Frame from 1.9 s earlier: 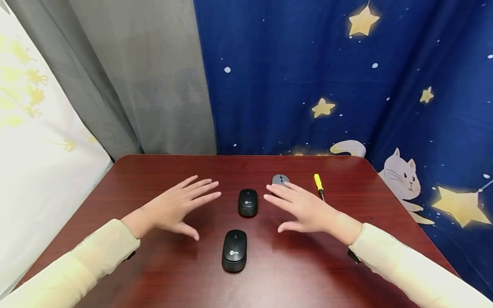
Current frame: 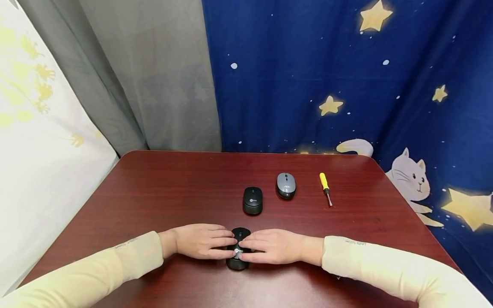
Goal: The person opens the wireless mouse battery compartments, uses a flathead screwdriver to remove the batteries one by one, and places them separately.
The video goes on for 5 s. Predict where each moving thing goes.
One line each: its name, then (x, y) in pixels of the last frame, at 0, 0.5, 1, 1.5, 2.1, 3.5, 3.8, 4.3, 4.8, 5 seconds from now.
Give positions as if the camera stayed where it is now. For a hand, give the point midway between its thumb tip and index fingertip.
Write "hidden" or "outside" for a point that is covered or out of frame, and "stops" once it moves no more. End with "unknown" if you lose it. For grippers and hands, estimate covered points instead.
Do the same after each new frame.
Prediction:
black wireless mouse: (239, 249) (238, 249) (239, 249) (241, 243) (248, 221) (256, 220) (255, 223) stops
left hand: (223, 255) (225, 254) (226, 253) (228, 245) (235, 219) (245, 216) (247, 220) stops
right hand: (243, 258) (242, 259) (240, 258) (243, 249) (251, 221) (260, 212) (260, 214) (257, 211) (253, 212) (253, 211)

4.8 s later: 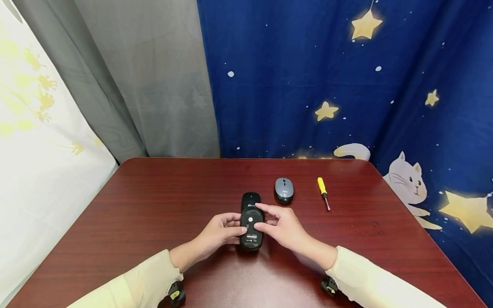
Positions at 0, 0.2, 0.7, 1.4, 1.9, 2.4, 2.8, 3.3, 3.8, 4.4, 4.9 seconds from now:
curved black battery cover: (256, 216) (256, 215) (257, 214) (255, 212) (268, 202) (288, 209) (294, 222) (298, 233) (303, 234) stops
right hand: (251, 216) (250, 215) (251, 215) (252, 213) (264, 202) (285, 209) (290, 222) (294, 232) (299, 234) stops

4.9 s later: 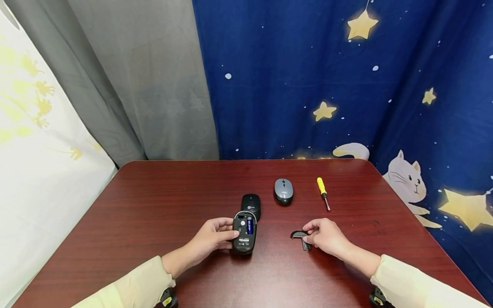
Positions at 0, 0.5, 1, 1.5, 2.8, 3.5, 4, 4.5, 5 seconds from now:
yellow-handled flathead screwdriver: (324, 193) (324, 193) (324, 193) (323, 193) (324, 193) (326, 189) (320, 186) (308, 186) (290, 190)
right hand: (300, 238) (304, 218) (317, 186) (318, 181) (316, 185) (319, 179) (314, 174) (306, 172) (289, 175)

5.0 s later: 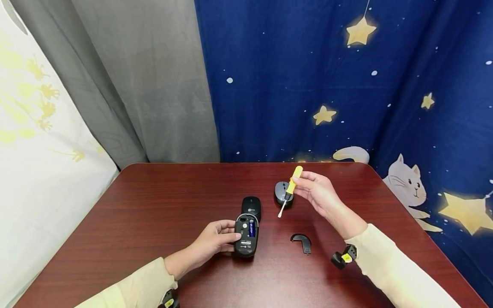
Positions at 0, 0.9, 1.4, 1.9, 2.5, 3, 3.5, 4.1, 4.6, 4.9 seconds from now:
black wireless mouse: (246, 236) (248, 237) (247, 237) (247, 238) (248, 239) (250, 245) (252, 248) stops
yellow-handled flathead screwdriver: (290, 192) (264, 201) (259, 209) (257, 216) (259, 209) (264, 204) (266, 205) (265, 209) stops
blue AA battery: (253, 228) (253, 229) (253, 230) (253, 230) (254, 231) (256, 239) (258, 243) stops
left hand: (237, 233) (238, 233) (237, 235) (238, 235) (238, 237) (241, 243) (243, 245) stops
right hand: (289, 177) (264, 191) (258, 204) (252, 215) (256, 202) (261, 190) (263, 191) (261, 197) stops

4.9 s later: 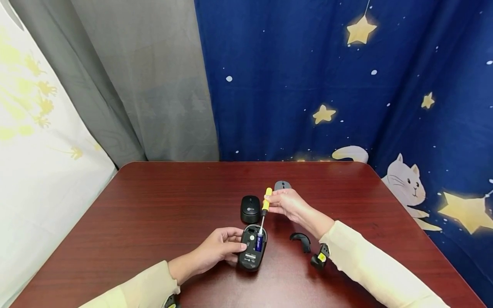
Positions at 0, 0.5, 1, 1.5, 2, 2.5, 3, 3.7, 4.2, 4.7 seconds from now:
yellow-handled flathead screwdriver: (265, 210) (265, 212) (268, 203) (288, 191) (312, 188) (318, 191) (317, 195) stops
right hand: (261, 198) (261, 200) (266, 190) (286, 175) (310, 175) (315, 180) (315, 184) (313, 189) stops

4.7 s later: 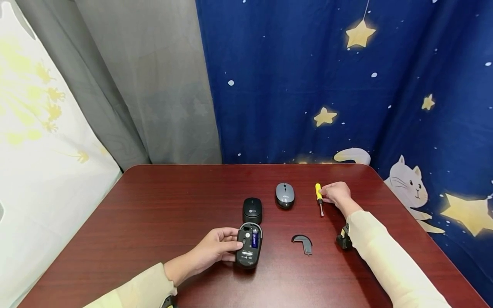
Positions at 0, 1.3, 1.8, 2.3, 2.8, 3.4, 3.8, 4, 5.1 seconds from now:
black wireless mouse: (249, 246) (247, 245) (249, 245) (249, 246) (249, 249) (249, 250) (248, 249) (247, 248) (225, 221)
blue AA battery: (255, 239) (253, 238) (255, 238) (255, 239) (255, 241) (256, 242) (256, 233) (259, 225) (302, 205)
left hand: (240, 243) (239, 242) (240, 242) (241, 243) (241, 246) (242, 247) (241, 247) (240, 246) (216, 221)
right hand: (316, 191) (278, 202) (257, 221) (251, 232) (251, 237) (252, 237) (254, 227) (257, 220) (297, 198)

